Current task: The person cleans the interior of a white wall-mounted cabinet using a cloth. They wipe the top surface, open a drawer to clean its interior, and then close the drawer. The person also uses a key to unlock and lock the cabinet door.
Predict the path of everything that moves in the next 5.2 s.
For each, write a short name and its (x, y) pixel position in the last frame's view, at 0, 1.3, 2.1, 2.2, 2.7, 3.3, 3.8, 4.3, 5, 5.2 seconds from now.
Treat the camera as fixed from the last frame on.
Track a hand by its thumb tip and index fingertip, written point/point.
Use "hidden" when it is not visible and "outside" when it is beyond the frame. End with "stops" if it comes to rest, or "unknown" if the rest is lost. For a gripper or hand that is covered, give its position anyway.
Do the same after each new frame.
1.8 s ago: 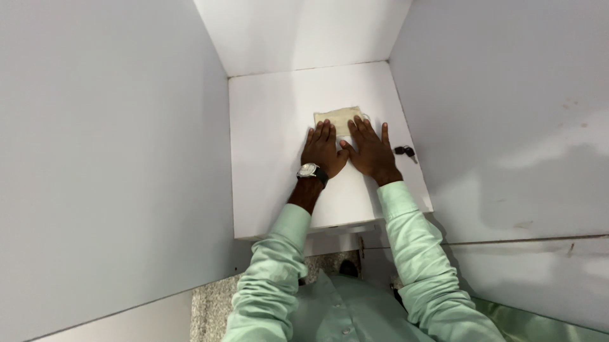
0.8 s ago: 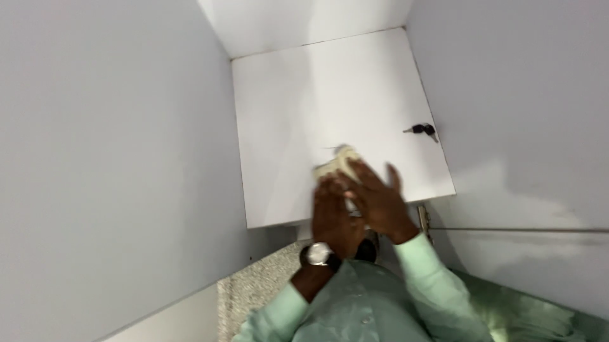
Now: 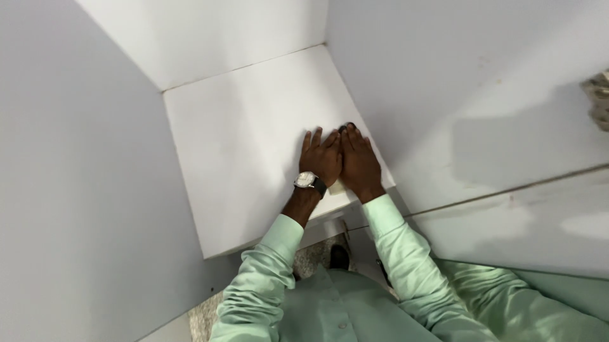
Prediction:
beige folded cloth: (341, 185) (364, 151) (258, 119) (246, 126) (288, 135) (336, 177) (231, 218) (324, 202) (322, 209) (262, 232)
pair of black-headed keys: (346, 127) (196, 197) stops
left hand: (338, 151)/(339, 135) (348, 166)/(348, 144) (248, 136)/(237, 120) (237, 142)/(224, 127) (285, 152)/(277, 136) (326, 199)/(325, 175) (236, 250)/(214, 233) (316, 230)/(317, 222) (308, 236)/(313, 223) (258, 263)/(258, 245)
right hand: (339, 151)/(344, 129) (356, 161)/(366, 143) (256, 127)/(259, 106) (246, 134)/(249, 112) (287, 150)/(285, 130) (331, 193)/(339, 170) (237, 241)/(221, 226) (328, 221)/(320, 205) (322, 224)/(317, 211) (264, 252)/(254, 239)

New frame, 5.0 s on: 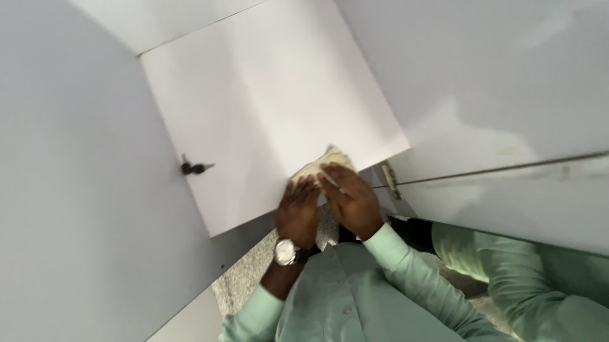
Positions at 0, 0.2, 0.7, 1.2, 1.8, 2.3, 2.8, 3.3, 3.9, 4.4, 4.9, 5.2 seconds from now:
beige folded cloth: (324, 168) (257, 202) (232, 217) (357, 122) (290, 101) (191, 187) (218, 214) (356, 160) (343, 169) (231, 220) (293, 192) (343, 169)
left hand: (311, 199)/(316, 185) (262, 230)/(260, 212) (246, 238)/(240, 220) (361, 155)/(353, 127) (303, 128)/(292, 104) (224, 202)/(202, 189) (256, 230)/(227, 212) (365, 187)/(354, 165) (347, 200)/(337, 176) (250, 230)/(235, 218) (291, 201)/(285, 191) (335, 187)/(334, 169)
right hand: (325, 188)/(319, 174) (267, 221)/(255, 209) (254, 233)/(238, 224) (373, 140)/(367, 122) (305, 114)/(293, 88) (218, 184)/(192, 171) (239, 219)/(222, 207) (367, 173)/(365, 153) (360, 185)/(352, 160) (247, 235)/(231, 225) (302, 205)/(295, 200) (352, 177)/(346, 171)

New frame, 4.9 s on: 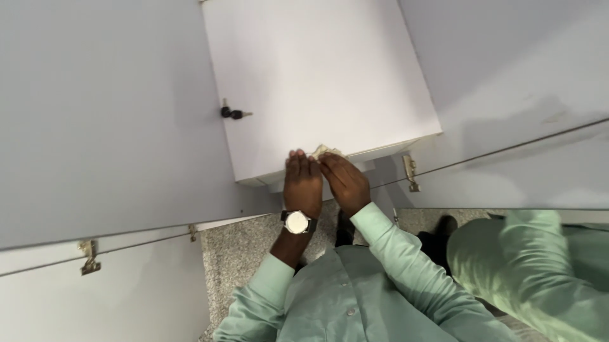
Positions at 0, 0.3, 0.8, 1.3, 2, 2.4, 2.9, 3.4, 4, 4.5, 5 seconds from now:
beige folded cloth: (320, 154) (377, 138) (353, 142) (253, 163) (386, 126) (393, 95) (376, 55) (395, 63) stops
pair of black-headed keys: (231, 113) (231, 113) (231, 113) (231, 113) (231, 113) (231, 113) (252, 124) (357, 186) (350, 183) stops
left hand: (313, 169)/(309, 157) (361, 160)/(364, 141) (356, 168)/(359, 151) (261, 184)/(256, 167) (383, 145)/(381, 125) (304, 122)/(296, 87) (253, 139)/(251, 120) (356, 186)/(353, 183) (348, 187)/(345, 180) (345, 183)/(342, 180) (349, 184)/(345, 185)
right hand: (326, 169)/(321, 161) (381, 151)/(376, 143) (365, 155)/(364, 143) (272, 177)/(261, 167) (402, 131)/(400, 122) (385, 117)/(394, 99) (366, 82)/(384, 57) (353, 198)/(351, 193) (352, 191)/(356, 188) stops

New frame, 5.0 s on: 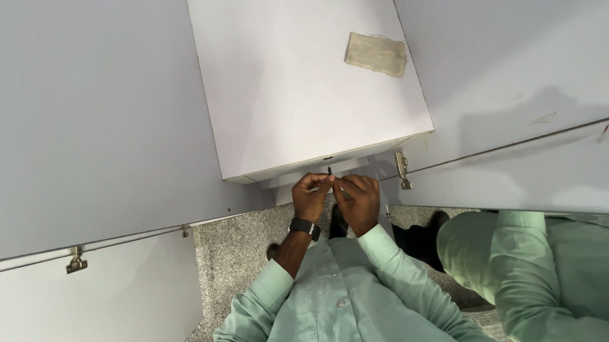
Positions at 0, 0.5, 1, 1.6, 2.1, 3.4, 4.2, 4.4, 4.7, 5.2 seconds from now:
pair of black-headed keys: (331, 175) (331, 173) (330, 169) (328, 165) (329, 163) (325, 164) (323, 177) (324, 173) (329, 168) (330, 166)
left hand: (332, 178)/(328, 179) (333, 177)/(330, 178) (332, 173)/(329, 174) (329, 169)/(325, 163) (329, 168)/(316, 162) (325, 169)/(324, 168) (332, 179)/(314, 154) (328, 172)/(313, 163) (325, 171)/(329, 167) (323, 174)/(326, 163)
right hand: (334, 185)/(335, 179) (335, 183)/(336, 177) (334, 178)/(335, 174) (329, 172)/(331, 165) (331, 162)/(327, 162) (323, 160)/(322, 169) (332, 186)/(327, 170) (328, 181)/(327, 169) (327, 170)/(332, 168) (327, 169)/(332, 168)

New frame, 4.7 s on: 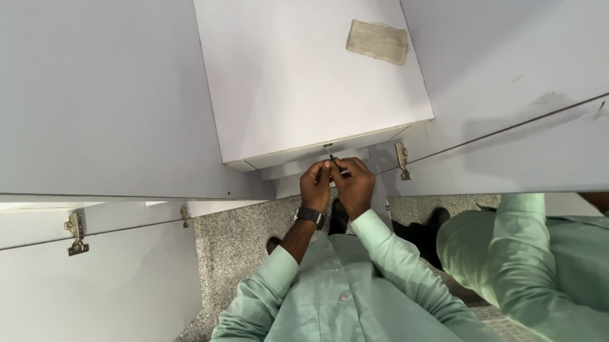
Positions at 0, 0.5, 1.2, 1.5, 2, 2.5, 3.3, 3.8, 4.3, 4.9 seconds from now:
pair of black-headed keys: (333, 161) (334, 160) (332, 156) (333, 159) (329, 154) (305, 180) (213, 138) (227, 132) (242, 127) (242, 127)
pair of black-headed keys: hidden hidden hidden hidden hidden hidden (86, 161) (86, 161) (159, 146) (360, 218)
left hand: (329, 164)/(333, 161) (326, 167)/(330, 156) (323, 164)/(327, 154) (323, 163)/(328, 155) (322, 161)/(327, 152) (300, 179)/(309, 175) (274, 200)/(274, 195) (157, 146)/(154, 154) (187, 128)/(181, 134) (342, 221)/(339, 216)
right hand: (331, 163)/(337, 161) (331, 162)/(336, 161) (329, 159)/(333, 154) (329, 158)/(333, 156) (327, 155)/(328, 153) (307, 183)/(311, 178) (209, 147)/(206, 129) (260, 186)/(261, 174) (319, 206)/(321, 197) (344, 210)/(333, 206)

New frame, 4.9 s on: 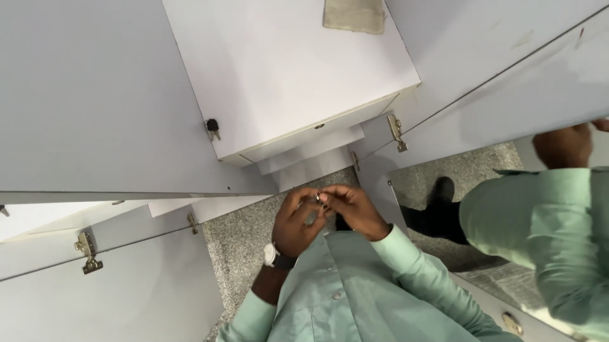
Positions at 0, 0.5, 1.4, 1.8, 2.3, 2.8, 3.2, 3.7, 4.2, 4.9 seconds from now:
pair of black-headed keys: (322, 202) (329, 166) (313, 147) (312, 143) (316, 147) (315, 142) (315, 143) (316, 151) (322, 167) (119, 243)
white drawer with keyhole: (321, 130) (321, 130) (321, 130) (321, 130) (321, 130) (321, 130) (321, 130) (317, 138) (317, 143) (317, 143)
left hand: (322, 210)/(317, 205) (328, 174)/(320, 160) (316, 159)/(315, 150) (316, 155)/(314, 145) (319, 152)/(315, 145) (318, 153)/(317, 147) (314, 153)/(315, 145) (316, 163)/(316, 158) (320, 174)/(319, 171) (157, 229)/(156, 224)
right hand: (324, 198)/(314, 197) (323, 154)/(328, 153) (315, 145)/(319, 144) (314, 139)/(319, 140) (318, 137)/(315, 148) (313, 140)/(320, 147) (314, 138)/(320, 146) (316, 146)/(323, 152) (321, 161)/(329, 166) (259, 184)/(260, 180)

